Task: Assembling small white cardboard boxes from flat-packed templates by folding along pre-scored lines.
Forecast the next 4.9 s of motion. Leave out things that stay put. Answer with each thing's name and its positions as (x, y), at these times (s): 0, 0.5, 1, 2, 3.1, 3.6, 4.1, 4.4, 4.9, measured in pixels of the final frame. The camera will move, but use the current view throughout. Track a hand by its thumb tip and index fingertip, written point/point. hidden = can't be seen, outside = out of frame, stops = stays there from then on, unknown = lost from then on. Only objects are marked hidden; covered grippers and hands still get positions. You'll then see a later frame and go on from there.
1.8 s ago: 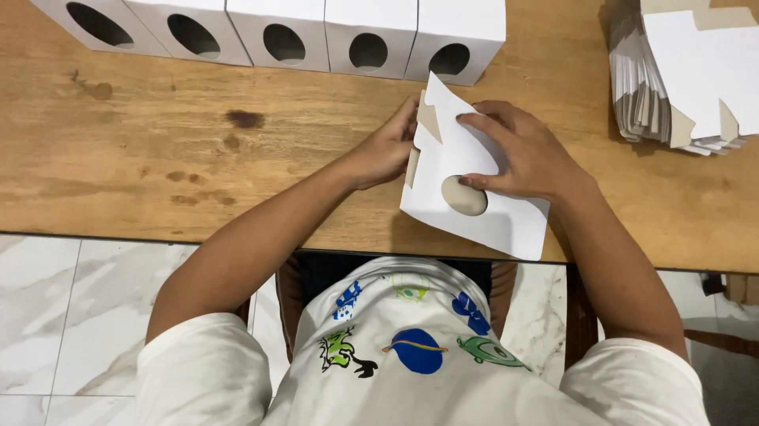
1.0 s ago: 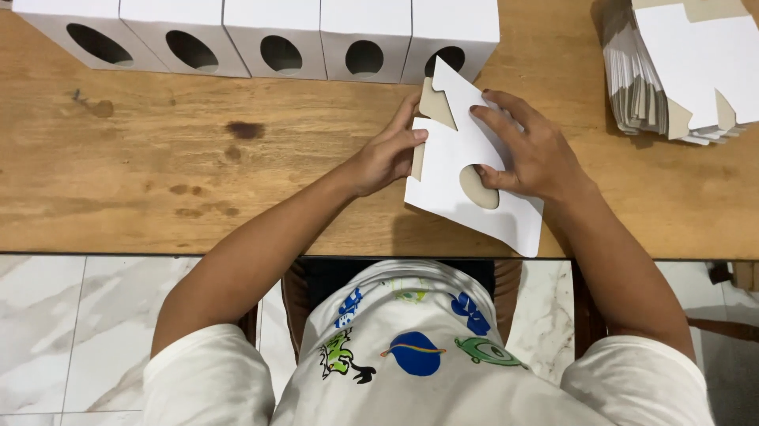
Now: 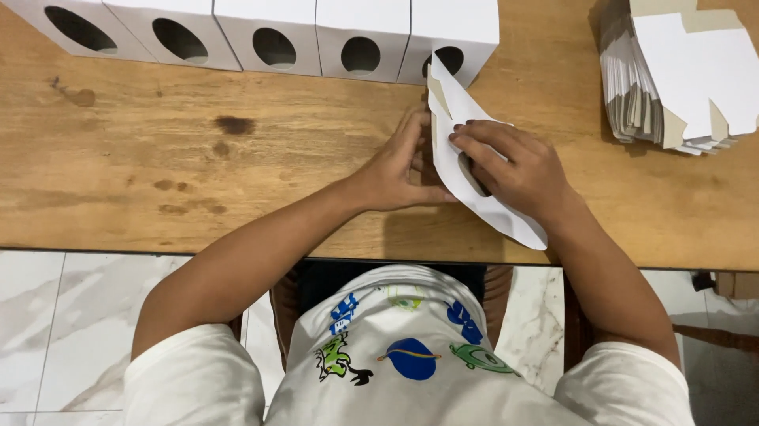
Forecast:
white cardboard box template with oval window: (474, 166) (469, 170) (468, 168) (468, 162) (489, 170) (502, 184) (491, 182) (489, 175) (482, 167)
assembled white box with oval window: (451, 38) (459, 43) (456, 43) (454, 55) stops
left hand: (460, 202)/(453, 125) (440, 176)/(443, 114) (434, 183)/(446, 132) (456, 204)/(465, 176) (454, 198)/(458, 180) (457, 241)/(478, 183) (455, 209)/(486, 175) (451, 197)/(473, 175) (449, 176)/(468, 171)
right hand: (471, 146)/(451, 139) (462, 148)/(444, 129) (460, 147)/(450, 128) (492, 145)/(471, 105) (504, 162)/(484, 103) (498, 158)/(468, 133) (485, 210)/(476, 150) (470, 183)/(465, 152) (476, 172)/(476, 150)

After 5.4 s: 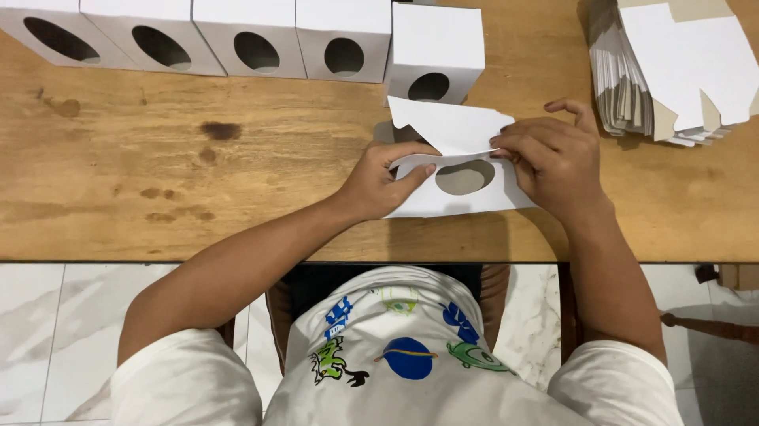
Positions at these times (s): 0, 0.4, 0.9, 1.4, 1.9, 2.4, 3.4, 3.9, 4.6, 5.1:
white cardboard box template with oval window: (463, 161) (462, 158) (471, 154) (471, 193) (455, 204) (443, 193) (431, 180) (440, 186) (422, 182) (463, 190)
left hand: (428, 167)/(444, 160) (434, 169)/(444, 172) (431, 164)/(444, 168) (451, 244)/(465, 233) (388, 182)/(429, 190) (398, 238)/(414, 228) (409, 217)/(389, 241) (394, 220)/(411, 185) (410, 250)/(421, 244) (417, 249)/(410, 262)
right hand: (491, 144)/(493, 147) (480, 147)/(486, 155) (479, 164)/(482, 181) (508, 220)/(516, 197) (462, 232)/(466, 248) (440, 242)/(449, 195) (448, 205)/(450, 200) (461, 220)/(468, 220) (445, 257)/(443, 203) (473, 240)/(475, 177)

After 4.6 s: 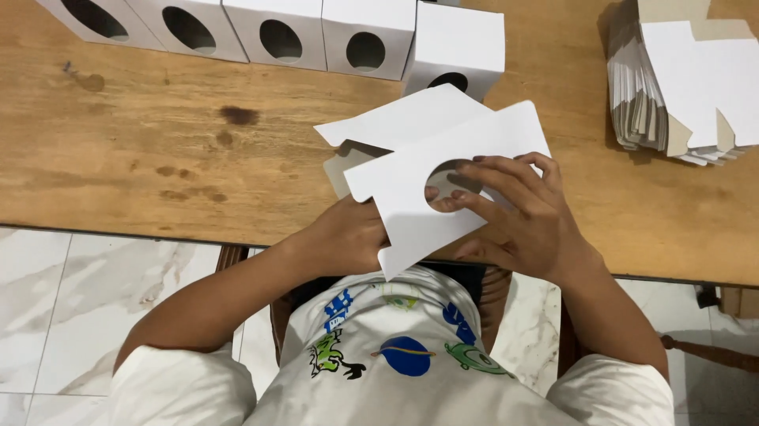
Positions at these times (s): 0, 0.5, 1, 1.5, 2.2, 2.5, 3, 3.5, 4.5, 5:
white cardboard box template with oval window: (436, 175) (477, 185) (490, 137) (456, 138) (426, 202) (422, 189) (411, 160) (441, 162) (440, 189) (436, 181)
left hand: (419, 242)/(431, 237) (427, 240)/(419, 253) (381, 142)/(410, 162) (328, 196)/(387, 142) (337, 170)/(410, 159) (337, 200)/(384, 154) (345, 181)/(390, 167) (431, 236)/(416, 197) (445, 242)/(432, 206) (427, 230)/(419, 231)
right hand: (454, 250)/(456, 197) (483, 236)/(492, 170) (519, 189)/(580, 76) (484, 199)/(559, 142) (450, 303)/(495, 237) (465, 270)/(516, 241) (410, 223)/(428, 189) (462, 209)/(462, 180) (450, 226)/(443, 213) (451, 216)/(456, 211)

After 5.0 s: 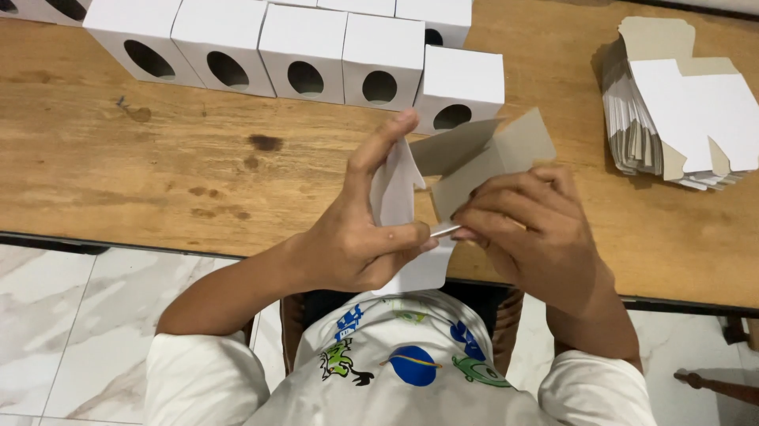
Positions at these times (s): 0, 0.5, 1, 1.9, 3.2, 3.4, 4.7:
white cardboard box template with oval window: (441, 195) (445, 164) (442, 177) (435, 153) (455, 179) (449, 188) (422, 117)
left hand: (434, 237)/(427, 239) (413, 237)/(387, 208) (391, 202)/(352, 139) (428, 222)/(373, 162) (390, 184)/(381, 167) (422, 210)/(395, 185) (399, 175)/(366, 168)
right hand: (455, 228)/(460, 223) (488, 239)/(497, 222) (501, 242)/(513, 200) (450, 247)/(485, 170) (496, 174)/(509, 176) (487, 202)/(506, 216) (483, 237)/(483, 168)

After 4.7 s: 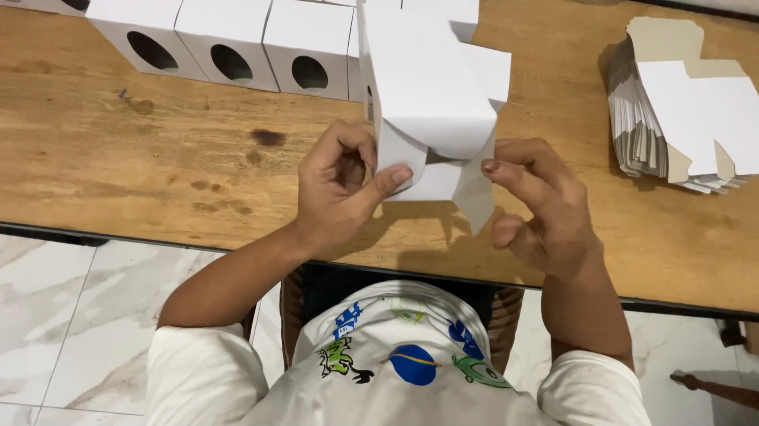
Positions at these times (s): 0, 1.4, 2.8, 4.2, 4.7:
white cardboard box template with oval window: (429, 112) (423, 109) (532, 176) stops
left hand: (404, 172)/(371, 164) (437, 207)/(413, 213) (492, 222)/(499, 187) (515, 206)/(521, 196) (515, 200)/(522, 191)
right hand: (488, 236)/(490, 166) (472, 169)/(488, 173) (519, 223)/(520, 200) (540, 206)/(539, 206) (554, 209)/(577, 168)

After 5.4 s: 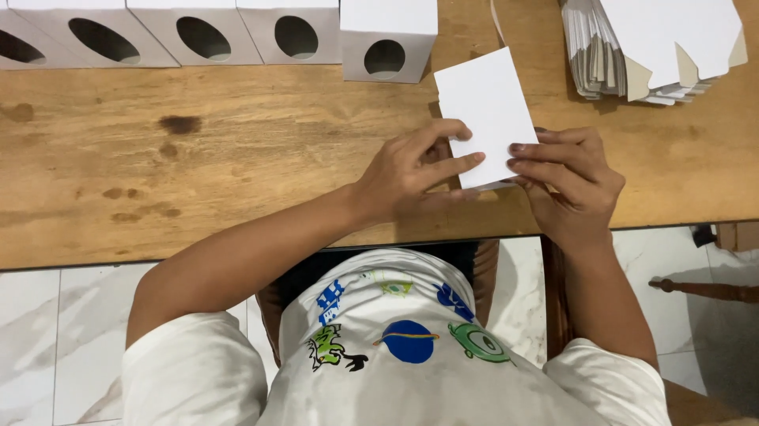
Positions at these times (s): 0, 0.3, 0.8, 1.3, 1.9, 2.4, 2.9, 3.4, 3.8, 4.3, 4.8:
white cardboard box template with oval window: (486, 121) (489, 130) (486, 122) (506, 128) (473, 134) (463, 128) (477, 123) (478, 122) (469, 116) (478, 161) (461, 168)
left hand: (480, 191)/(478, 155) (447, 157)/(434, 147) (461, 184)/(455, 118) (440, 163)/(449, 103) (465, 193)/(431, 154) (432, 139)/(431, 170) (459, 172)/(425, 149) (463, 174)/(425, 157) (460, 168)/(421, 152) (425, 141)/(446, 112) (428, 125)/(447, 116)
right hand: (512, 163)/(515, 167) (513, 168)/(526, 126) (523, 171)/(539, 108) (513, 188)/(558, 140) (476, 185)/(470, 182) (459, 183)/(466, 143) (474, 165)/(474, 157) (471, 161)/(468, 167) (489, 150)/(491, 155) (577, 172)/(567, 145) (505, 202)/(500, 183)

